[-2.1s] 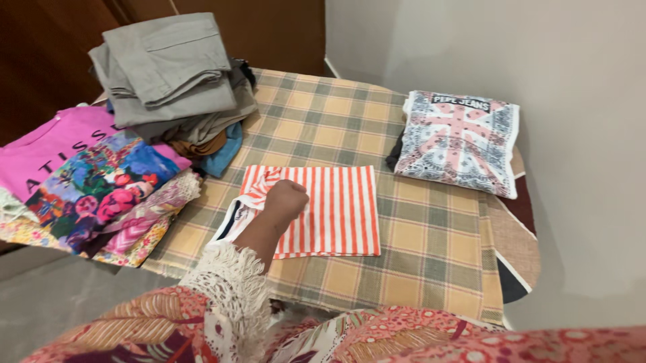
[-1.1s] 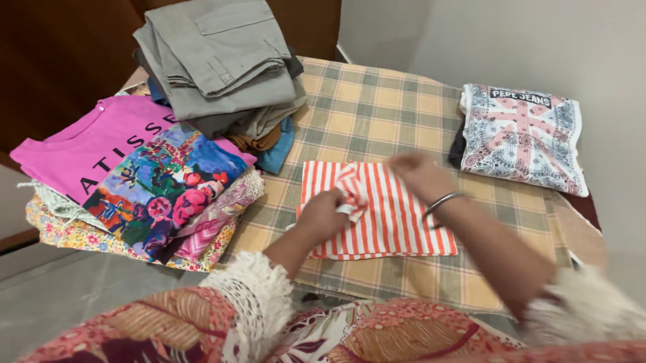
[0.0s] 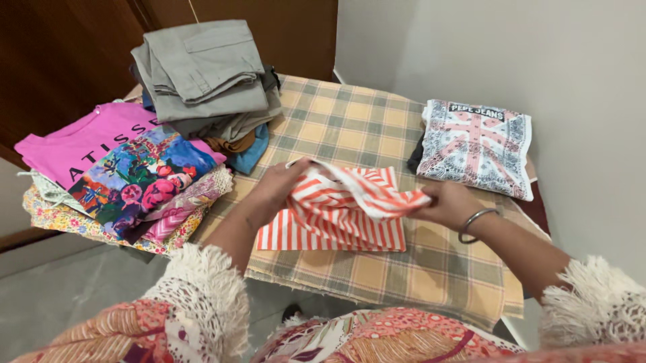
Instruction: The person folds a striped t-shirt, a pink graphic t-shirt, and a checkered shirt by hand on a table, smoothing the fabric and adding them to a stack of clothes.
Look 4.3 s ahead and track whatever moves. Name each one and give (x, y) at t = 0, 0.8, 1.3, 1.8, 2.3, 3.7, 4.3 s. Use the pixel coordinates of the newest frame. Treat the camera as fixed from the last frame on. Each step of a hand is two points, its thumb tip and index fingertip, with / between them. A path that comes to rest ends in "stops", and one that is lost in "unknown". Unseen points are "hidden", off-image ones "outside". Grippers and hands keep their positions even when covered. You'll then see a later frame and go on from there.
orange and white striped t-shirt: (341, 207) (426, 206) (430, 164) (338, 206) (345, 172) stops
folded Union Jack print t-shirt bundle: (474, 145) (474, 145) (474, 145) (474, 145) (474, 145) (494, 132) (497, 133)
left hand: (301, 162)/(310, 171) (388, 210)/(369, 210) (323, 164)/(322, 175) (225, 204)/(211, 194) (292, 201)/(278, 184) (458, 138)/(445, 137) (382, 165)/(365, 150)
right hand: (419, 216)/(423, 205) (590, 155)/(608, 141) (468, 45)/(495, 25) (298, 112)/(298, 87) (419, 191)/(413, 187) (492, 146)/(496, 147) (507, 193)/(532, 180)

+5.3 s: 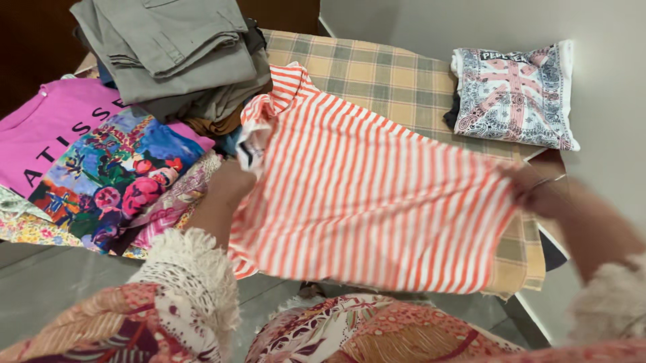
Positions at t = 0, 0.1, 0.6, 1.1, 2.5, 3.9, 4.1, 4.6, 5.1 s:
orange and white striped t-shirt: (363, 197) (383, 179) (388, 160) (391, 159) (398, 166) (395, 180) (391, 185) (384, 217) (391, 202)
left hand: (245, 180)/(239, 177) (253, 158)/(251, 154) (258, 196)/(232, 190) (241, 164)/(268, 168) outside (263, 241)/(257, 247) (245, 226)/(251, 225) (232, 278)/(237, 281) (218, 178)/(220, 185)
right hand: (504, 166)/(514, 179) (541, 132)/(546, 142) (509, 172)/(512, 177) (478, 184)/(482, 196) (558, 140)/(548, 151) (491, 259)/(507, 273) (497, 265)/(492, 274) (542, 287)/(542, 293) (563, 229)/(540, 238)

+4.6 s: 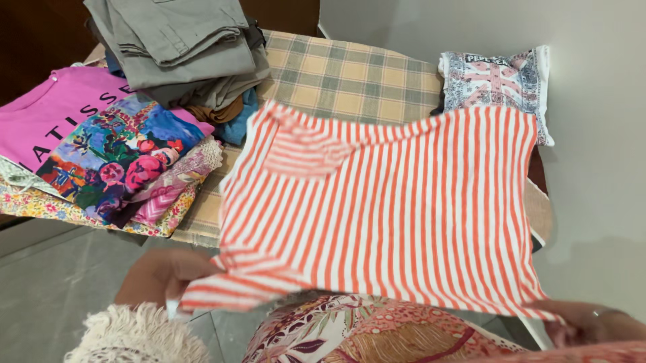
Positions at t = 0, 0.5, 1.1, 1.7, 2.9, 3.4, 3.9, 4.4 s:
orange and white striped t-shirt: (382, 207) (388, 192) (383, 195) (383, 193) (371, 195) (392, 200) (378, 208) (376, 209)
left hand: (233, 261)/(238, 266) (222, 163)/(224, 172) (222, 219)/(220, 222) (264, 158)/(253, 146) (287, 107)/(296, 127) (280, 111)/(289, 113) (238, 148)/(246, 150) (227, 189)/(229, 190)
right hand: (534, 274)/(534, 281) (554, 218)/(532, 227) (503, 253)/(505, 263) (424, 178)/(431, 176) (345, 120)/(334, 114) (491, 137)/(492, 114) (500, 169)/(509, 168) (499, 234)/(502, 234)

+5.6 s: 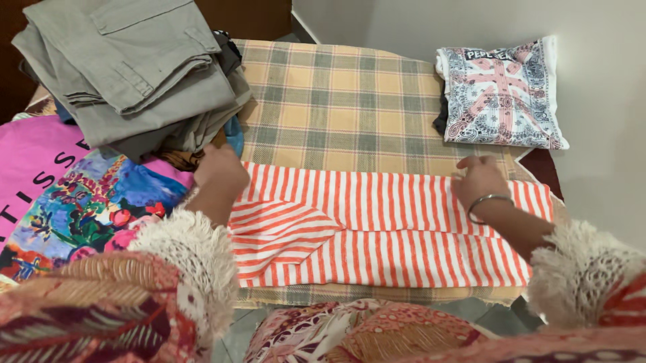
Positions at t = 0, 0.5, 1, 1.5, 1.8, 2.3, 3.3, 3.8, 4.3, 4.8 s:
orange and white striped t-shirt: (373, 228) (373, 228) (373, 228) (397, 211) (401, 213) (395, 211) (395, 212) (397, 203) (399, 210) (393, 216)
left hand: (240, 170)/(227, 157) (336, 228)/(334, 199) (270, 224)/(251, 208) (250, 255)/(244, 260) (251, 226)/(256, 223) (246, 214)/(244, 207) (263, 207)/(261, 198) (300, 271)/(309, 247) (236, 273)/(241, 267) (234, 277)/(245, 271)
right hand: (454, 181)/(460, 166) (477, 220)/(501, 198) (482, 210)/(493, 183) (371, 231)/(368, 222) (306, 288)/(290, 266) (364, 168)/(373, 149) (317, 212)/(321, 187) (330, 199)/(342, 204) (328, 227)/(339, 217) (335, 234)/(324, 211)

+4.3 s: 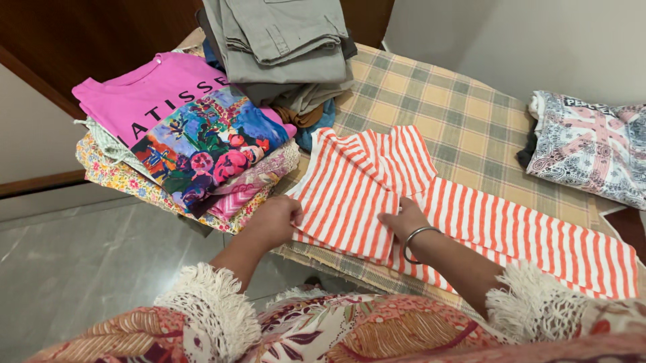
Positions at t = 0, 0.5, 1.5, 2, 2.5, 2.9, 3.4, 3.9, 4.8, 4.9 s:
orange and white striped t-shirt: (449, 222) (443, 225) (447, 226) (426, 226) (439, 221) (441, 221) (439, 224) (440, 228) (442, 229) (437, 230)
left hand: (289, 227)/(295, 223) (285, 230)/(296, 229) (328, 191)/(330, 179) (319, 138)/(321, 123) (315, 136)/(316, 133) (308, 148)/(317, 144) (311, 140)/(318, 141) (324, 141)/(313, 134) (393, 228)/(382, 238) (391, 227)/(387, 234)
right hand: (380, 214)/(391, 211) (385, 224)/(381, 200) (418, 191)/(425, 185) (404, 149)/(411, 160) (353, 227)/(354, 227) (339, 227)/(347, 218) (417, 200)/(414, 177) (409, 214)/(415, 182) (418, 209)/(420, 192) (417, 209)/(418, 192)

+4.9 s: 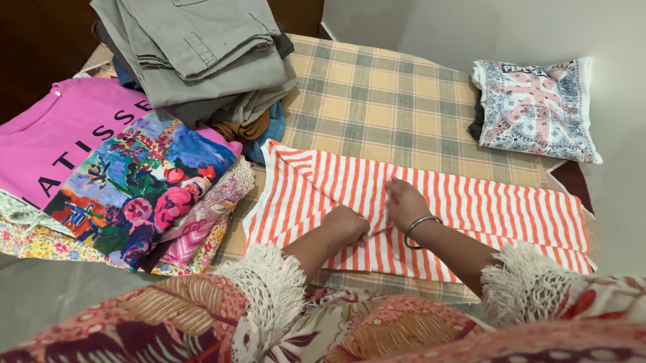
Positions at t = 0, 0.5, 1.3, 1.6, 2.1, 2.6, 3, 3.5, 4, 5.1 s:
orange and white striped t-shirt: (414, 220) (425, 225) (376, 215) (374, 215) (374, 222) (365, 216) (342, 209) (382, 188) (386, 192) (370, 136)
left hand: (369, 226)/(366, 234) (368, 237)/(373, 245) (411, 220)/(409, 231) (410, 217)/(410, 227) (389, 200)/(388, 208) (326, 163)/(336, 175) (276, 196)/(273, 180) (303, 201)/(296, 166) (329, 210)/(314, 189) (314, 119)/(341, 146)
right hand: (391, 201)/(389, 183) (415, 208)/(416, 185) (528, 236)/(548, 243) (527, 237)/(537, 242) (493, 196)/(499, 178) (333, 200)/(326, 192) (408, 205)/(425, 196) (448, 172)/(445, 165) (450, 207)/(454, 206) (456, 199)/(444, 199)

